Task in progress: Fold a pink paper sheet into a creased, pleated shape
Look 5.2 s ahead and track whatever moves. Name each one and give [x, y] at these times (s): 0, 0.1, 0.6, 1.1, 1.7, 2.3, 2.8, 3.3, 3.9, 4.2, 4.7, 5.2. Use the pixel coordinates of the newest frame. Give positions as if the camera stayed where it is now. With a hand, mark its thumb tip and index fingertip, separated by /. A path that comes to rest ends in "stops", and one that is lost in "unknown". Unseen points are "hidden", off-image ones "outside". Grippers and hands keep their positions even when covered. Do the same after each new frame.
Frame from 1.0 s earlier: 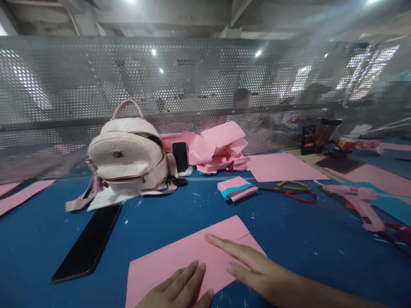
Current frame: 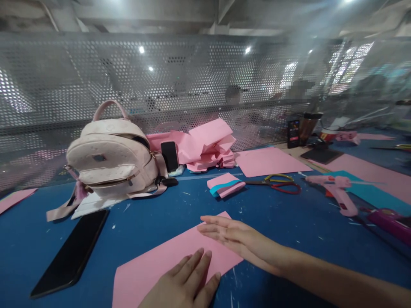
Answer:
long folded pink paper sheet: [182, 265] [182, 265] [183, 265] [183, 267] [183, 266] [184, 266] [184, 267] [189, 266] [193, 256] [197, 256] [202, 242] [202, 263]
left hand: [208, 287]/[218, 270] [209, 287]/[219, 270] [215, 294]/[222, 268] outside/[236, 261] [249, 301]/[253, 251] [262, 299]/[258, 251] [264, 302]/[260, 251] [219, 252]/[217, 250] [196, 235]/[190, 231] [202, 235]/[188, 235] [191, 212]/[188, 217] [173, 258]/[187, 244]
right hand: [219, 231]/[203, 219] [220, 231]/[203, 221] [225, 219]/[210, 212] [225, 215]/[210, 206] [225, 214]/[211, 208] [226, 214]/[211, 211] [225, 215]/[212, 213] [225, 213]/[217, 214] [232, 205]/[228, 215] [235, 200]/[229, 203] [233, 204]/[222, 195] [219, 242]/[205, 240]

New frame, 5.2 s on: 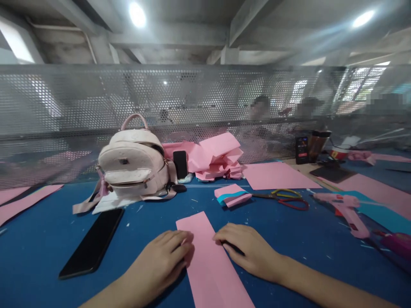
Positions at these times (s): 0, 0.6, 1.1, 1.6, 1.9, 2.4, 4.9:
long folded pink paper sheet: [209, 263] [202, 250] [202, 245] [202, 243] [198, 238] stops
left hand: [183, 256]/[196, 244] [186, 253]/[197, 236] [192, 262]/[200, 245] [193, 277]/[204, 272] [182, 252]/[191, 248] [184, 248]/[196, 244] unknown
right hand: [225, 246]/[213, 243] [200, 234]/[190, 215] [200, 236]/[192, 214] [202, 222]/[194, 208] [209, 217]/[197, 206] [208, 223]/[194, 221] [196, 252]/[179, 230]

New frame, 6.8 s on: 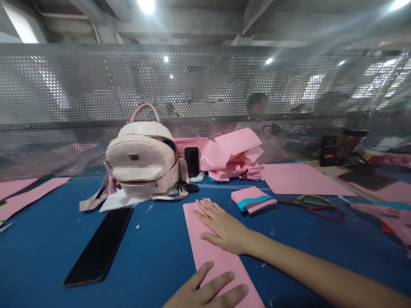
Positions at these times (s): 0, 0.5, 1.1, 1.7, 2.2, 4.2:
long folded pink paper sheet: [217, 254] [217, 254] [214, 251] [216, 253] [216, 251] [221, 267]
left hand: outside/[244, 300] outside/[244, 298] [225, 303]/[238, 294] [208, 274]/[219, 247] unknown
right hand: [200, 238]/[192, 211] [201, 229]/[193, 209] [206, 296]/[178, 262] [209, 223]/[199, 205] [209, 223]/[201, 206] [208, 228]/[199, 208]

